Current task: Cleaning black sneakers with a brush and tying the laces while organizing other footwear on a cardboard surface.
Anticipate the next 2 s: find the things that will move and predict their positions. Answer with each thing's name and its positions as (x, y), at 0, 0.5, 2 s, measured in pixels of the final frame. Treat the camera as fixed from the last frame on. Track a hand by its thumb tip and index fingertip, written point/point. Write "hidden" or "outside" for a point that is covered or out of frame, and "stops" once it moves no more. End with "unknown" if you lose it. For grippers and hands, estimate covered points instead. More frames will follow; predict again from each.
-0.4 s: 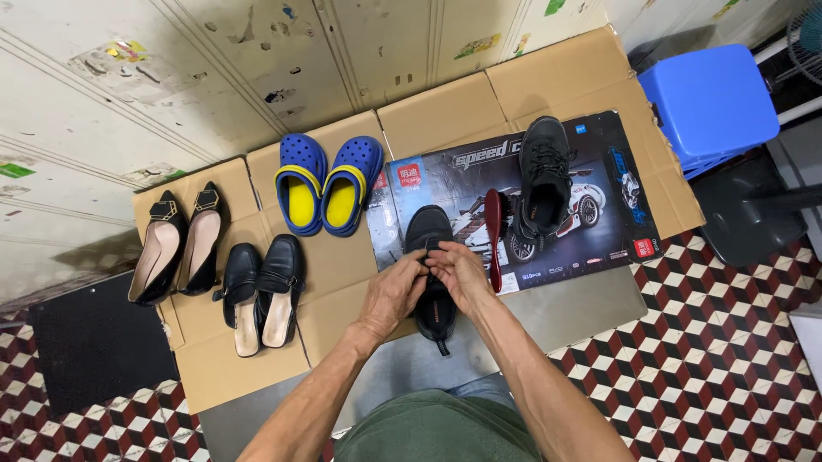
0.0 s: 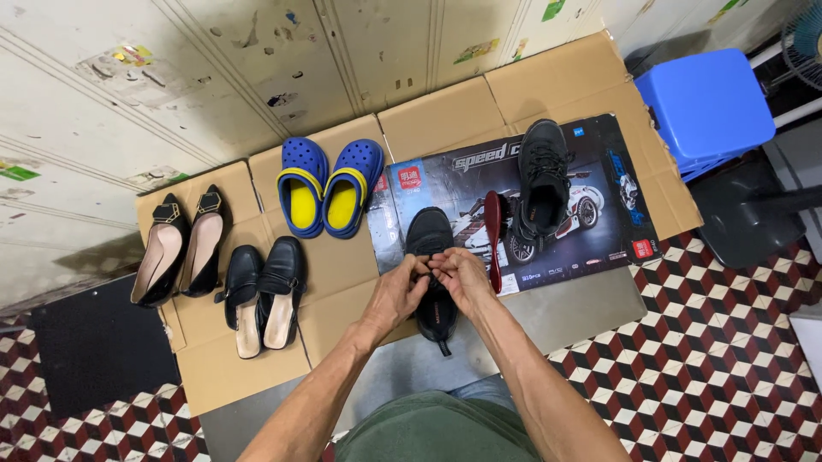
black sneaker laces: (430, 262) (433, 269) (435, 282)
right hand: (447, 263)/(444, 251) (451, 275)/(445, 272) (441, 286)/(441, 283)

